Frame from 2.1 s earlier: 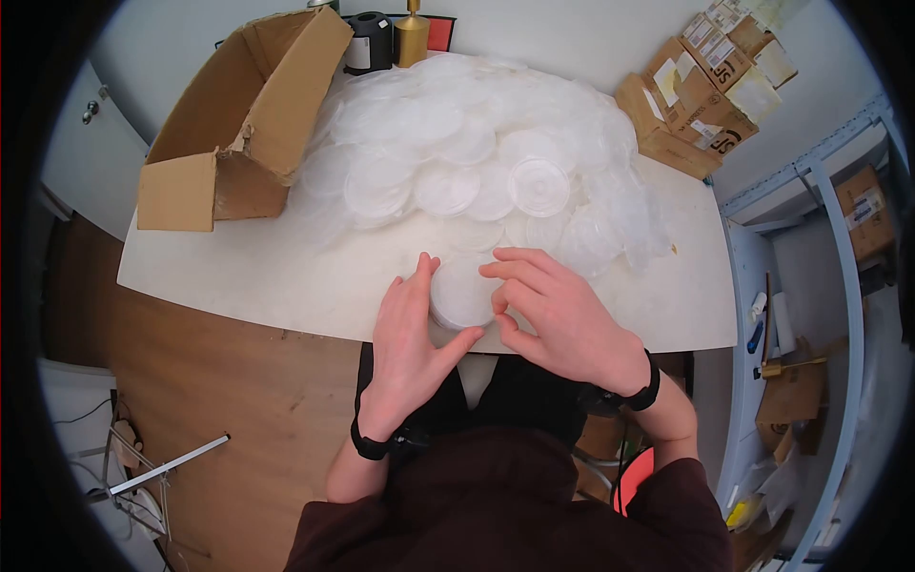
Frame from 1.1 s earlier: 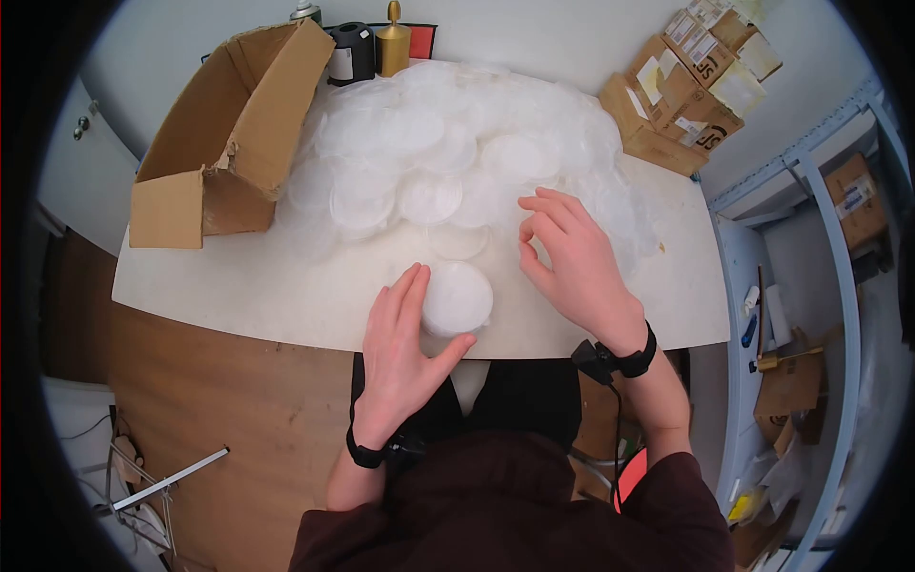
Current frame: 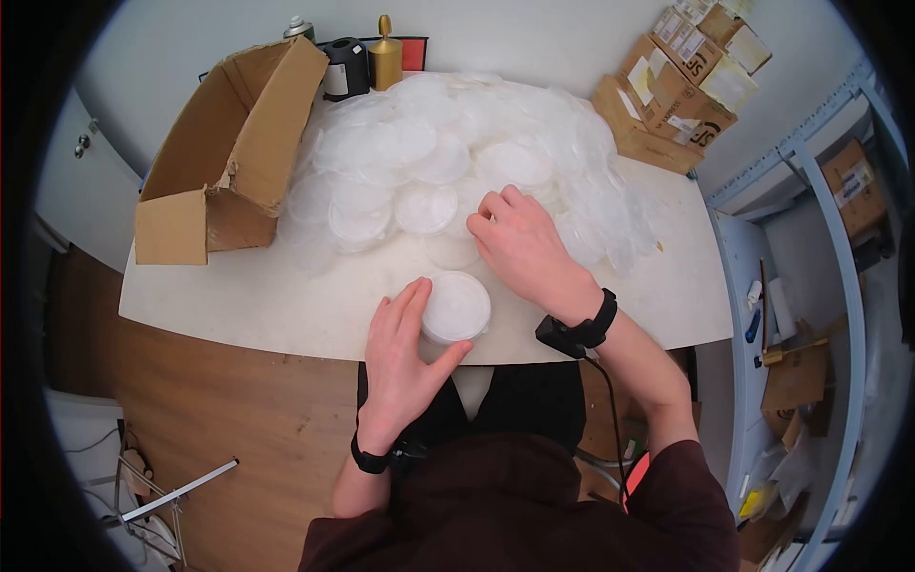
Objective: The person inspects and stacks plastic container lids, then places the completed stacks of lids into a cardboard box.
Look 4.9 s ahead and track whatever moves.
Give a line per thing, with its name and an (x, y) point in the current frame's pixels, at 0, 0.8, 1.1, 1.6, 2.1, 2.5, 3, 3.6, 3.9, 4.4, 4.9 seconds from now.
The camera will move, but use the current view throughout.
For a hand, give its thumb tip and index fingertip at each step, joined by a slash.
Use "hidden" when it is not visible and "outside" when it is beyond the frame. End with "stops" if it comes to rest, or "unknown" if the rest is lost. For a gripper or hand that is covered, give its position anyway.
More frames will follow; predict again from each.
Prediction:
clear plastic lid: (472, 213) (450, 303) hidden hidden hidden hidden hidden hidden hidden hidden hidden
clear plastic lid: (426, 206) (426, 206) (425, 211) (446, 301) hidden hidden hidden hidden hidden hidden hidden
clear plastic lid: hidden hidden hidden (453, 239) (456, 240) (455, 250) (453, 307) hidden hidden hidden hidden
clear plastic lid: hidden hidden hidden hidden hidden (504, 167) (504, 167) (480, 166) (444, 287) hidden hidden
left hand: (464, 345)/(423, 282) (467, 347)/(419, 277) (459, 344)/(421, 280) (469, 346)/(406, 269) (458, 346)/(422, 282) (461, 350)/(424, 282) (468, 361)/(427, 282) (468, 349)/(432, 281) (470, 348)/(412, 268) (471, 350)/(427, 278) (470, 351)/(428, 282)
right hand: (487, 238)/(484, 231) (482, 334)/(480, 318) (462, 231)/(458, 223) (486, 331)/(483, 316) (483, 269)/(482, 265) (495, 272)/(499, 264) (486, 335)/(480, 321) (473, 190)/(464, 181) (494, 300)/(495, 289) (496, 307)/(488, 289) (534, 208)/(534, 203)

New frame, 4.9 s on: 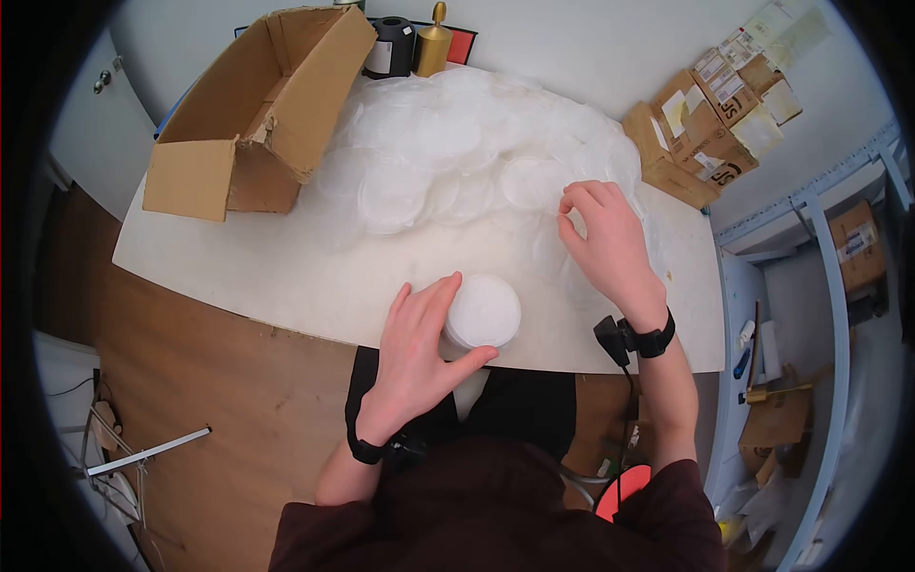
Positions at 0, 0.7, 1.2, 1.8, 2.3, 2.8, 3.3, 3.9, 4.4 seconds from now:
stack of clear plastic lids: (482, 312) (484, 312) (482, 314) (478, 317) (465, 321) (432, 355) (277, 356) (285, 71) (287, 79)
clear plastic lid: (532, 183) (525, 189) (496, 276) hidden hidden hidden hidden hidden hidden
left hand: (487, 351)/(456, 276) (487, 351)/(457, 277) (488, 352)/(456, 277) (472, 338)/(460, 282) (467, 344)/(458, 279) (429, 397)/(400, 355) (307, 388)/(263, 303) (290, 54)/(280, 45) (302, 65)/(285, 59)
right hand: (569, 220)/(570, 215) (529, 219)/(529, 210) (543, 285)/(549, 279) (505, 345)/(508, 310) (504, 343)/(518, 295) (478, 359)/(495, 311) (497, 355)/(505, 321) (497, 349)/(491, 337) (503, 345)/(503, 334)

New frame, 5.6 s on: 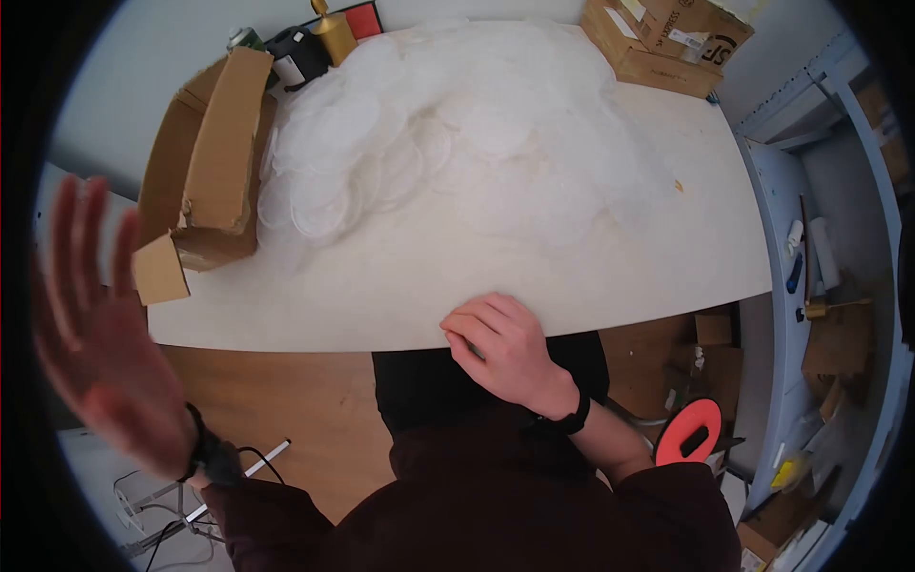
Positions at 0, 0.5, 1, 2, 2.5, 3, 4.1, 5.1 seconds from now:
stack of clear plastic lids: hidden hidden hidden (432, 315) (437, 325) (440, 317) (449, 305) (453, 309)
clear plastic lid: hidden hidden hidden (473, 234) (436, 323) hidden hidden hidden
right hand: (454, 331)/(451, 327) (453, 332)/(449, 330) (511, 250)/(512, 235) (499, 271)/(493, 262) (471, 356)/(466, 346) (467, 356)/(465, 347) (569, 293)/(573, 287) (484, 344)/(472, 329)

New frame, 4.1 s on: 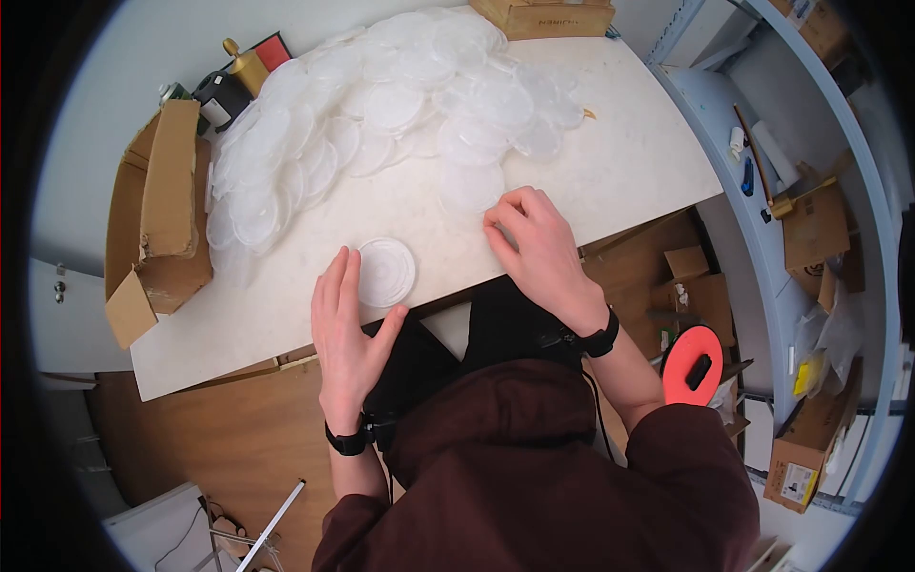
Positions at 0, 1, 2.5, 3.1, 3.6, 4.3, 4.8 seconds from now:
clear plastic lid: hidden (472, 195) (377, 270) hidden hidden hidden hidden
clear plastic lid: hidden (466, 144) (466, 144) (466, 144) (470, 148) (463, 171) (463, 171)
right hand: (493, 230)/(494, 224) (421, 298)/(405, 286) (415, 298)/(400, 281) (421, 288)/(406, 271) (499, 178)/(499, 169) (425, 301)/(418, 293) (425, 307)/(417, 292)

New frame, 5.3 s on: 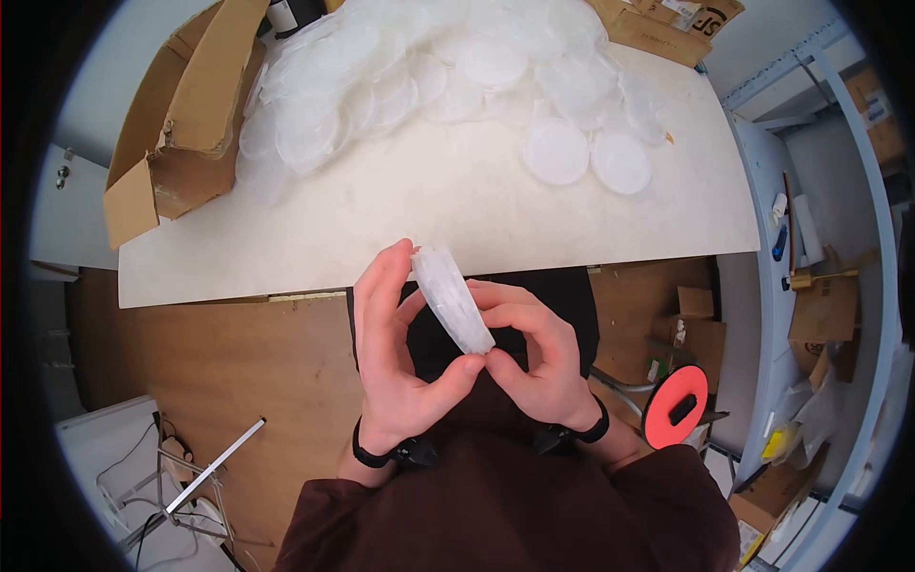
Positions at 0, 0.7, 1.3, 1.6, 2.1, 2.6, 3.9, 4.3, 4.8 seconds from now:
stack of clear plastic lids: (453, 300) (464, 312) (471, 320) (470, 316) (474, 312) (472, 312) (428, 260) (448, 214) (454, 220)
clear plastic lid: (555, 152) (555, 152) (555, 152) (555, 152) (555, 152) (555, 152) (555, 152) (558, 155) (507, 234)
left hand: (481, 354)/(396, 245) (472, 384)/(400, 259) (468, 397)/(405, 270) (461, 395)/(414, 299) (457, 375)/(421, 298) (487, 377)/(448, 301) (411, 254)/(381, 193) (433, 206)/(413, 164) (499, 282)/(489, 250)
right hand: (474, 353)/(481, 319) (484, 367)/(499, 344) (488, 369)/(506, 351) (493, 364)/(511, 349) (496, 366)/(513, 345) (494, 364)/(508, 345) (540, 261)/(543, 233) (570, 194)/(572, 182) (528, 284)/(532, 271)

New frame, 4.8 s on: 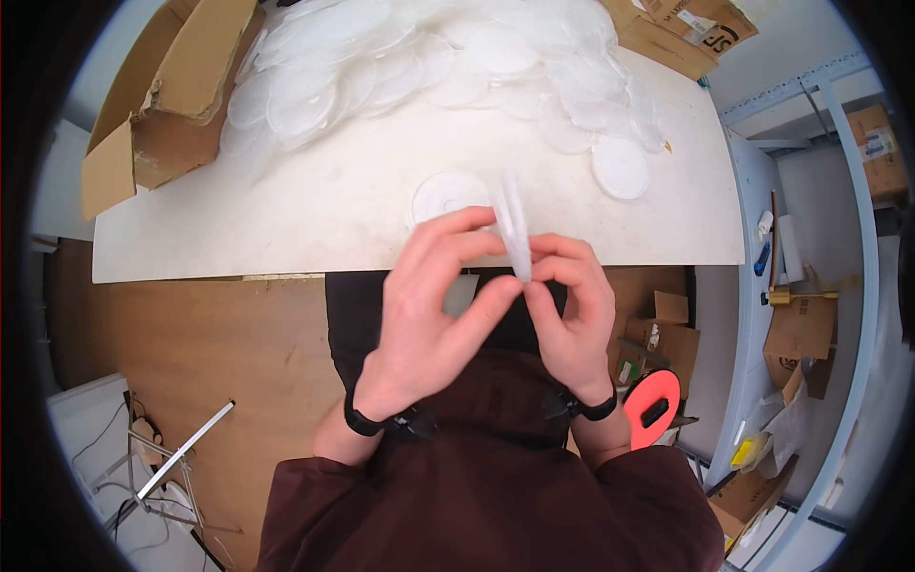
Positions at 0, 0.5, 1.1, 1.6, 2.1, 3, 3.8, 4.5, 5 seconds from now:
clear plastic lid: (512, 229) (500, 269) (477, 262) (449, 199) hidden hidden hidden hidden hidden
clear plastic lid: (620, 166) (620, 166) (620, 166) (623, 165) (632, 169) (597, 216) (453, 200) hidden hidden
clear plastic lid: hidden hidden hidden hidden hidden (640, 163) (627, 166) (465, 204) hidden
left hand: (498, 278)/(492, 244) (492, 331)/(489, 308) (472, 306)/(439, 248) (433, 201)/(417, 157) (467, 253)/(435, 160) (469, 247)/(434, 160) (436, 198)/(420, 163) (436, 219)/(426, 175) (437, 220)/(424, 176)
right hand: (525, 282)/(532, 268) (497, 326)/(507, 314) (497, 320)/(504, 306) (608, 201)/(633, 169) (612, 197)/(641, 174) (567, 264)/(604, 208) (617, 204)/(621, 196) (526, 235)/(531, 214) (622, 214)/(626, 208)

